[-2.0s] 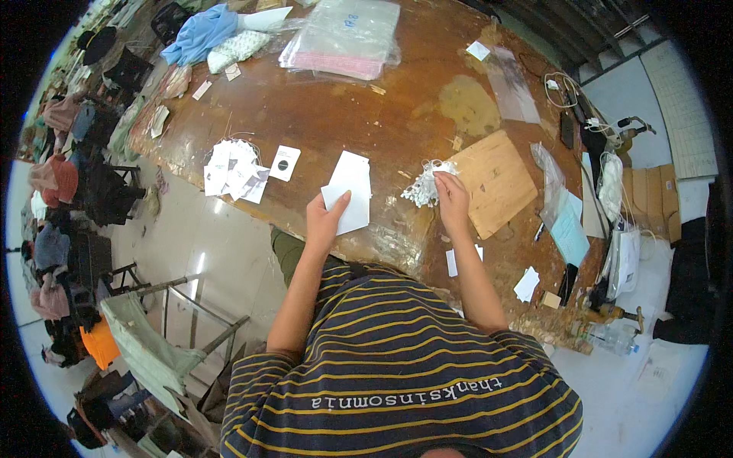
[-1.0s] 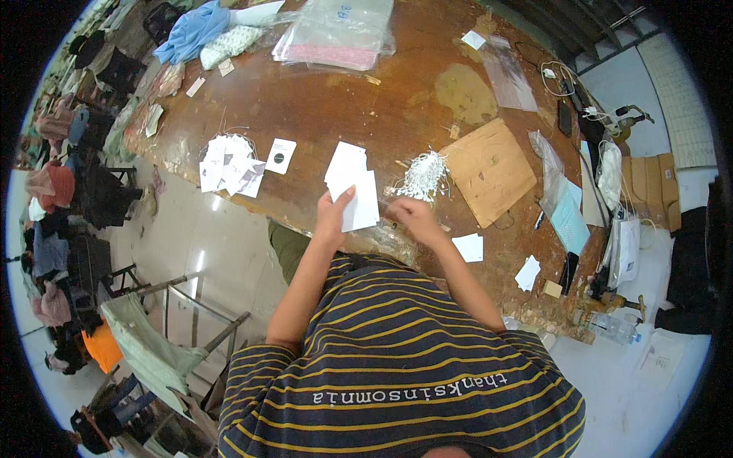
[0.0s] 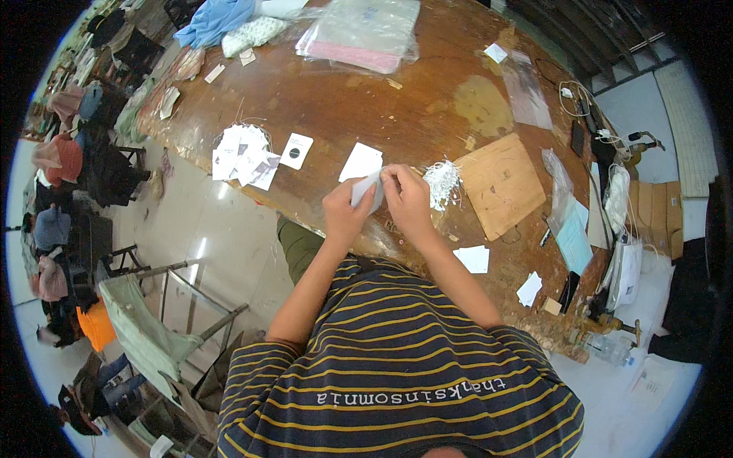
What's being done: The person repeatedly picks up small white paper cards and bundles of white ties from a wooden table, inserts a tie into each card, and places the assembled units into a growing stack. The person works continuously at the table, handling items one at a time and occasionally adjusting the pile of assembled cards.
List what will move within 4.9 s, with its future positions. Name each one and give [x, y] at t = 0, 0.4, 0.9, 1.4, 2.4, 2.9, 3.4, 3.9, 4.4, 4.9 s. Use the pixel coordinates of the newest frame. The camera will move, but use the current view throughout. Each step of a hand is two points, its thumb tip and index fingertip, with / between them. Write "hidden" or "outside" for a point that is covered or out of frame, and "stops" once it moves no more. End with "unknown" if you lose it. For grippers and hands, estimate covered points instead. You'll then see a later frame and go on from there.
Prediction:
white paper tag cards: [366, 190] [331, 187] [240, 150] hidden hidden hidden hidden hidden hidden hidden
white paper card: hidden hidden [355, 178] [371, 199] [377, 197] [379, 183] [382, 184] [355, 192] [356, 196] [368, 200]
small stack of black-logo cards: [295, 151] [295, 151] [298, 147] [341, 180] [332, 183] stops
stack of white cards: [362, 163] [362, 163] [359, 169] [372, 179] [397, 215] stops
bundle of white ties: [442, 183] [442, 183] [442, 183] [442, 183] [442, 183] [442, 183] [442, 183] [442, 183] [434, 187] [439, 200]
white string tie: [381, 174] [383, 155] hidden hidden hidden hidden hidden hidden hidden hidden
left hand: [372, 188]/[370, 179] [340, 205]/[350, 189] [305, 155]/[296, 142] [347, 194]/[331, 174] [325, 169]/[328, 170] [377, 178]/[379, 176] [383, 182]/[382, 175] [360, 183]/[358, 177] [360, 188]/[358, 182] [372, 193]/[371, 186]
right hand: [384, 176]/[385, 173] [390, 140]/[388, 153] [352, 181]/[356, 157] [366, 204]/[368, 180] [388, 181]/[388, 178] [396, 177]/[398, 162] [398, 177]/[399, 163] [443, 165]/[448, 162] [440, 168]/[442, 172] [468, 163]/[465, 162]

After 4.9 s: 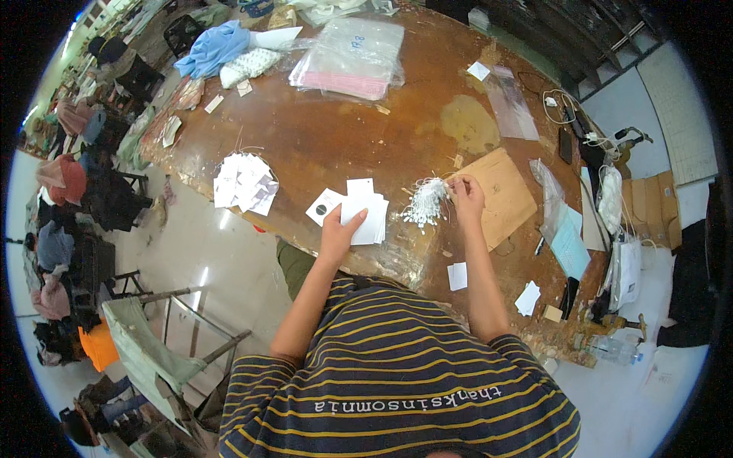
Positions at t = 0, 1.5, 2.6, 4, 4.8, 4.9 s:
white paper card: [361, 221] [381, 230] [346, 177] [353, 189] [317, 202] [303, 196]
white string tie: [450, 187] [461, 240] [396, 167] [374, 165] [365, 174] [357, 167]
left hand: [364, 214]/[363, 208] [383, 227]/[382, 216] [347, 168]/[348, 162] [357, 181]/[356, 172] [322, 214]/[326, 204] [308, 208]/[310, 197]
right hand: [456, 180]/[453, 179] [462, 232]/[458, 236] [397, 174]/[391, 179] [378, 166]/[378, 168] [373, 168]/[376, 175] [380, 161]/[381, 168]

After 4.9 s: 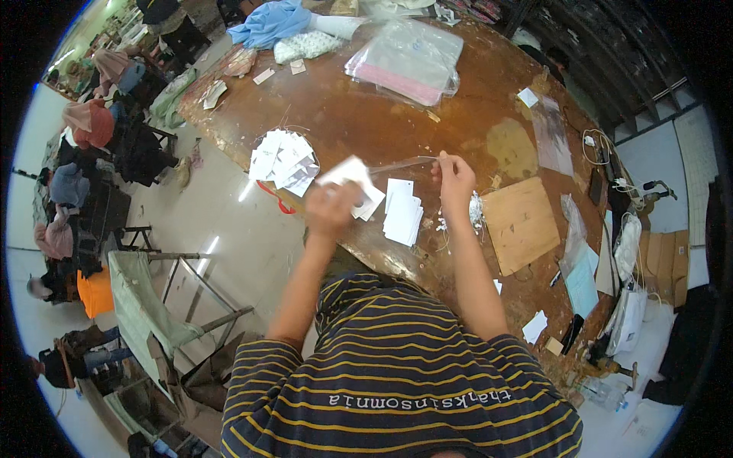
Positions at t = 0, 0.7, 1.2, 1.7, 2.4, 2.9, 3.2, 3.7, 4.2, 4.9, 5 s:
white paper card: [347, 180] [286, 140] hidden hidden hidden hidden hidden hidden hidden hidden hidden
white paper card: hidden [398, 214] [400, 214] [408, 193] [403, 191] [383, 199] [378, 198] [389, 201] [381, 202] [393, 202] [392, 203]
small stack of black-logo cards: [369, 203] [369, 194] [390, 194] stops
card with black round logo: hidden [366, 196] [377, 190] [396, 182] hidden hidden hidden hidden hidden hidden hidden
bundle of white ties: [474, 212] [474, 212] [474, 212] [474, 212] [474, 212] [474, 212] [474, 212] [486, 223] stops
white string tie: hidden hidden hidden hidden hidden [477, 227] [506, 213] [513, 201] [443, 231] [426, 191] [421, 188]
left hand: [351, 192]/[356, 183] [362, 201]/[350, 191] [370, 192]/[371, 185] [409, 190]/[409, 185] [410, 189]/[405, 183] [395, 195]/[391, 188] [393, 193]/[388, 187] [400, 198]/[397, 191] [392, 198]/[389, 189] [402, 201]/[398, 192] [402, 200]/[397, 191]
right hand: [429, 162]/[428, 169] [402, 208]/[414, 191] [413, 195]/[415, 193] [420, 185]/[427, 171] [419, 186]/[421, 172] [477, 234]/[480, 240] [504, 220]/[501, 223] [519, 197]/[521, 196] [438, 248]/[441, 244] [426, 196]/[424, 192] [424, 192]/[421, 191]

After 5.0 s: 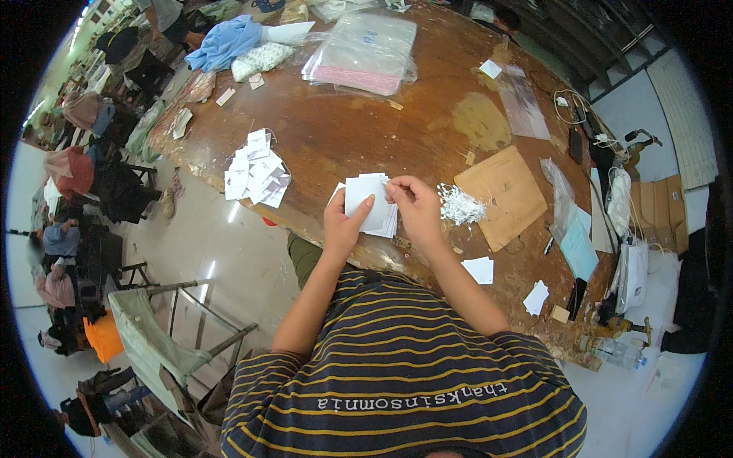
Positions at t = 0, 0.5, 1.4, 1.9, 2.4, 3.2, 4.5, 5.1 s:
white paper card: [365, 203] [366, 200] [257, 162] hidden hidden hidden hidden hidden
white paper card: hidden hidden [376, 212] [375, 213] [373, 187] [368, 194] [392, 240] [385, 221]
white string tie: hidden hidden hidden hidden hidden hidden [414, 222] [414, 182]
left hand: [371, 198]/[366, 191] [370, 207]/[365, 198] [346, 210]/[328, 198] [347, 203]/[349, 197] [361, 187]/[363, 184] [367, 188]/[364, 181] [396, 233]/[399, 224] [383, 219]/[382, 206]
right hand: [391, 187]/[389, 186] [383, 184]/[384, 188] [379, 211]/[391, 192] [380, 198]/[381, 195] [376, 182]/[378, 171] [381, 184]/[379, 171] [401, 224]/[398, 221] [445, 147]/[441, 148]

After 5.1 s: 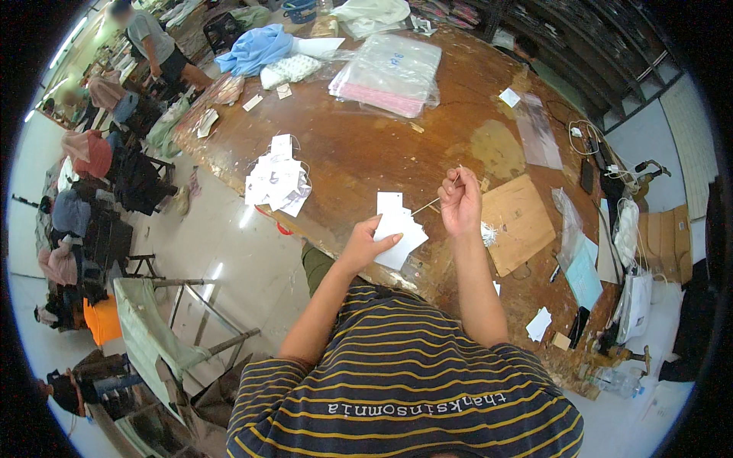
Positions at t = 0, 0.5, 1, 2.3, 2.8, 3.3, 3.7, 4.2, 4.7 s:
white paper card: [399, 239] [370, 209] [372, 200] [281, 172] hidden hidden hidden hidden hidden
white string tie: [431, 203] [389, 194] [400, 216] hidden hidden hidden hidden hidden hidden
left hand: [399, 236]/[398, 223] [375, 202]/[372, 195] [373, 218]/[381, 206] [387, 213]/[382, 192] [382, 223]/[374, 205] [297, 195]/[293, 189] [202, 162]/[199, 159] [211, 129]/[213, 126] [218, 136]/[219, 132]
right hand: [463, 172]/[459, 172] [389, 196]/[391, 196] [396, 198]/[393, 205] [394, 239]/[414, 237] [389, 228]/[404, 230] [343, 205]/[349, 197] [247, 151]/[256, 146] [221, 123]/[232, 121] [221, 133]/[226, 134]

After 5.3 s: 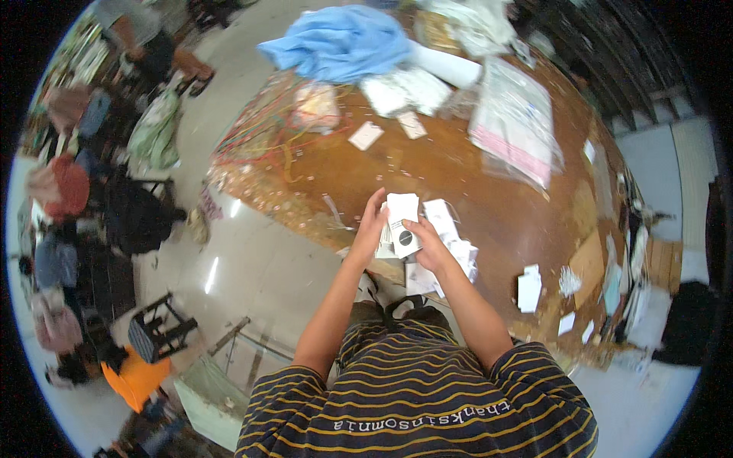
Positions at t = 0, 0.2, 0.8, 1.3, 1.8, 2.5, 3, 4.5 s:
white paper card: hidden hidden hidden hidden [520, 282] [526, 286] [536, 296] [526, 289]
thick stack of black-logo cards: [399, 226] [467, 245] [523, 340] [518, 302] [505, 287] [513, 282] stops
card with black round logo: hidden hidden hidden hidden [493, 280] [488, 274] [526, 289] [524, 287]
left hand: [378, 202]/[384, 192] [451, 213]/[459, 203] [523, 328]/[525, 319] [506, 302]/[499, 287] [496, 279]/[487, 262] [493, 269]/[489, 261] [537, 291]/[534, 279] [530, 284]/[525, 273]
right hand: [407, 221]/[400, 214] [469, 242]/[457, 232] [511, 338]/[503, 327] [507, 302]/[507, 284] [515, 287]/[526, 283] [528, 290]/[529, 290] [536, 298]/[538, 288] [559, 271]/[557, 270]

